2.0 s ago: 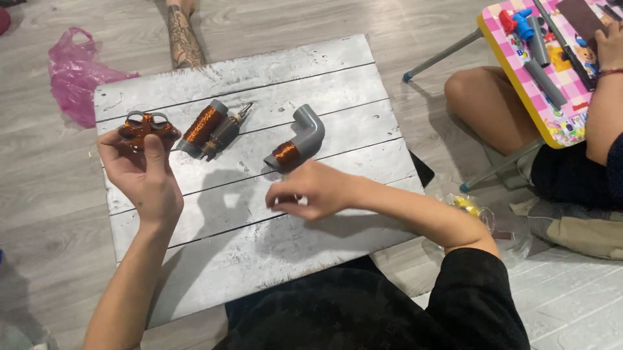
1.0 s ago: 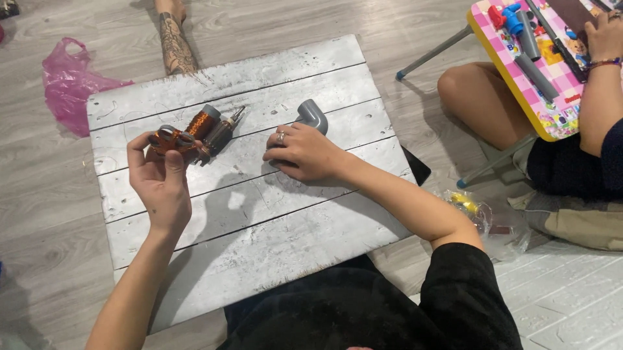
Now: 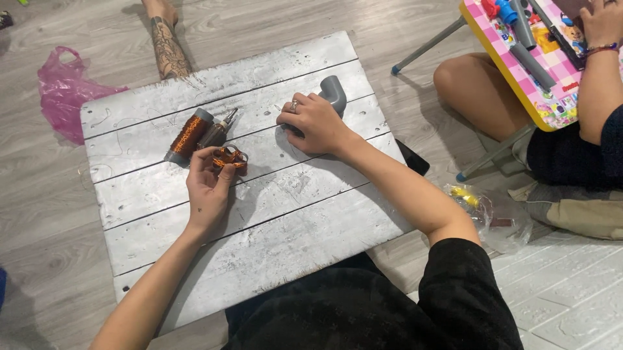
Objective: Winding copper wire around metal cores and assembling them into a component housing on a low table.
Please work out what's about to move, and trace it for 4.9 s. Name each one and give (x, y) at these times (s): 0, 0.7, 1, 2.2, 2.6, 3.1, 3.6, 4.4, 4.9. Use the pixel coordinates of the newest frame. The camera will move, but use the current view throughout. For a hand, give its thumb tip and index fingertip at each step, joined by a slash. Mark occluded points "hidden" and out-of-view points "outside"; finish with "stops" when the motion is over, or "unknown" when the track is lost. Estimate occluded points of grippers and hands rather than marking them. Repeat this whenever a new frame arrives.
copper-wound metal ring core: (230, 160) (232, 162) (231, 162) (217, 173) (230, 178) (252, 183) (252, 185) (228, 168) (224, 165)
gray elbow pipe with copper wire coil: (328, 103) (327, 102) (326, 102) (273, 129) stops
left hand: (233, 164)/(224, 150) (235, 164)/(226, 149) (234, 164)/(225, 149) (228, 175)/(214, 161) (242, 181)/(232, 162) (260, 191)/(256, 166) (257, 192)/(259, 177) (238, 179)/(222, 166) (235, 174)/(221, 164)
right hand: (289, 130)/(283, 123) (288, 131)/(281, 123) (288, 132)/(281, 123) (258, 190)/(248, 191) (256, 184)/(252, 186) (253, 164)/(250, 171) (253, 166)/(246, 169) (252, 172)/(252, 181) (249, 181)/(249, 183)

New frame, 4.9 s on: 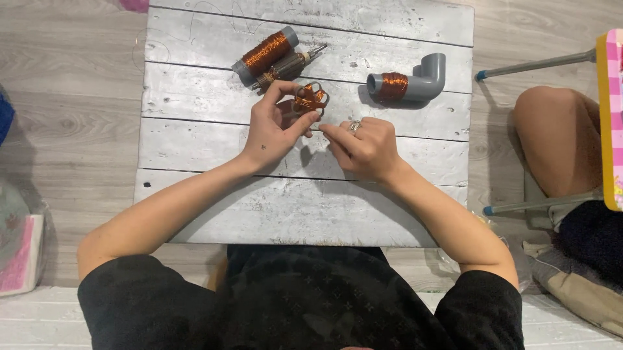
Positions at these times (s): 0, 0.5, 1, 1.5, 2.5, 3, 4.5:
copper-wound metal ring core: (310, 98) (324, 116) (326, 122) (332, 128) (314, 87) (322, 95) (326, 131)
left hand: (317, 114)/(306, 95) (324, 125)/(328, 105) (324, 130)/(332, 109) (327, 137)/(335, 114) (322, 103)/(306, 84) (328, 107)/(323, 88) (311, 134)/(336, 125)
right hand: (329, 128)/(326, 130) (341, 112)/(335, 113) (339, 107)/(336, 110) (345, 107)/(343, 105) (330, 113)/(328, 111) (333, 123)/(333, 123) (336, 140)/(350, 129)

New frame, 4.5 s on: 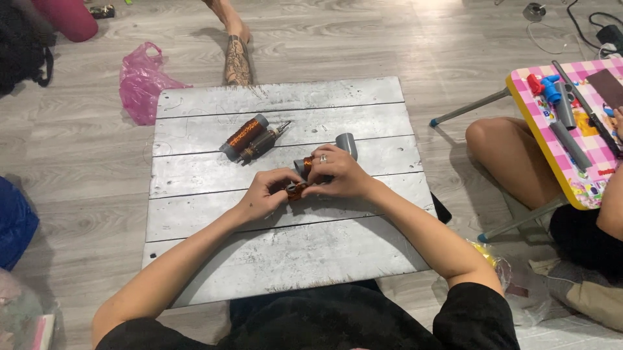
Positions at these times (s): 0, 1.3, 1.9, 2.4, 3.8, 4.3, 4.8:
copper-wound metal ring core: (295, 190) (295, 191) (294, 189) (293, 188) (292, 188) (285, 178) (270, 171)
left hand: (285, 195)/(303, 184) (289, 203)/(303, 191) (302, 199)/(300, 187) (302, 195)/(301, 184) (298, 195)/(300, 185) (295, 182)/(295, 174) (268, 164)/(271, 159)
right hand: (302, 194)/(311, 184) (306, 189)/(314, 187) (305, 186)/(313, 186) (304, 186)/(317, 183) (306, 173)/(307, 157) (316, 166)/(322, 143) (328, 173)/(323, 149)

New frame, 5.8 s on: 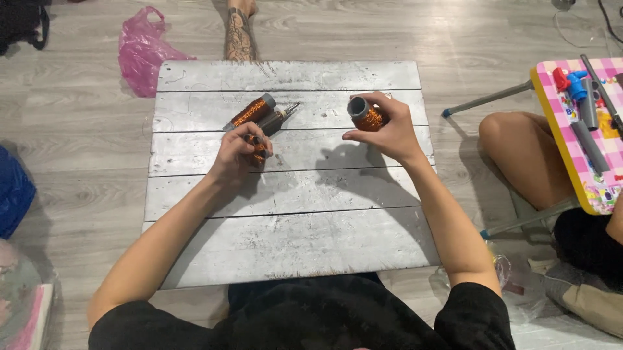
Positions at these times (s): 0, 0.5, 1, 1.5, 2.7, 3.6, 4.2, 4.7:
copper-wound metal ring core: (257, 151) (224, 122) (258, 133) (279, 166) (249, 132) (179, 107) (57, 76) (201, 121)
gray elbow pipe with copper wire coil: (369, 117) (370, 128) (356, 132) (352, 133) (332, 156) (355, 132) (362, 123) (365, 118)
left hand: (253, 146)/(261, 139) (215, 120)/(218, 110) (256, 129)/(263, 118) (283, 162)/(290, 158) (239, 122)/(248, 115) (166, 98)/(171, 91) (46, 67)/(38, 56) (210, 116)/(206, 104)
right hand: (341, 139)/(350, 100) (353, 146)/(352, 112) (340, 149)/(336, 122) (336, 148)/(333, 124) (318, 172)/(313, 135) (342, 143)/(336, 116) (345, 141)/(343, 107) (347, 136)/(345, 111)

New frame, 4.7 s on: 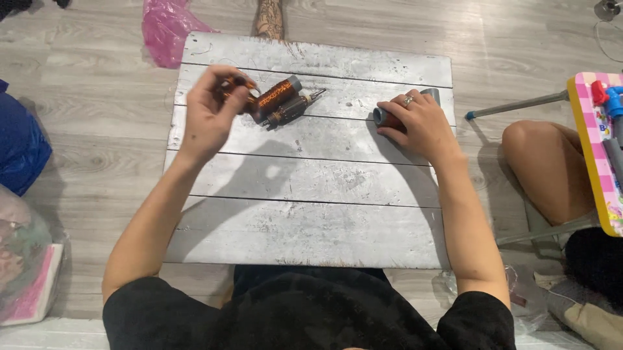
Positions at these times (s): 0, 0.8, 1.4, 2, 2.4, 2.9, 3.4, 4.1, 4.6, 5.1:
copper-wound metal ring core: (237, 94) (325, 153) (327, 156) (321, 143) (323, 139) (322, 141) (322, 145) stops
gray elbow pipe with copper wire coil: (401, 114) (426, 112) stops
left hand: (247, 91)/(245, 77) (334, 158)/(336, 145) (329, 167)/(336, 148) (329, 157)/(315, 138) (334, 153)/(314, 137) (334, 155)/(312, 141) (337, 159)/(319, 143) (335, 159)/(318, 144) (334, 160)/(317, 145) (333, 168)/(320, 144)
right hand: (379, 130)/(381, 104) (348, 147)/(347, 143) (349, 147)/(348, 144) (339, 157)/(338, 158) (336, 161)/(336, 162) (335, 169)/(336, 167) stops

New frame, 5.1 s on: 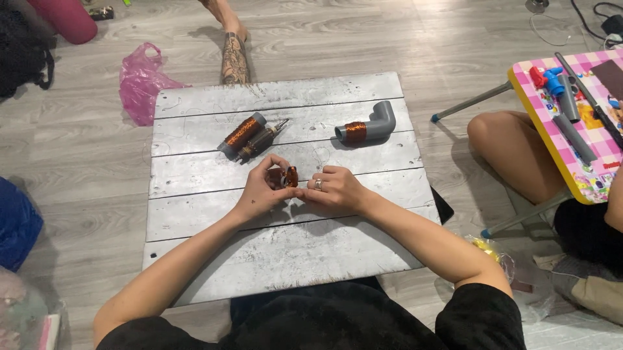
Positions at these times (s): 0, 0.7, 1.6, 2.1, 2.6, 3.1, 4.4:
copper-wound metal ring core: (288, 178) (285, 175) (297, 184) stops
left hand: (301, 193)/(286, 173) (301, 189)/(285, 165) (304, 196)/(306, 171) (303, 197)/(305, 175) (303, 195)/(303, 175) (298, 190)/(301, 172) (305, 191)/(307, 164)
right hand: (300, 192)/(305, 193) (303, 193)/(306, 193) (310, 172)/(313, 174) stops

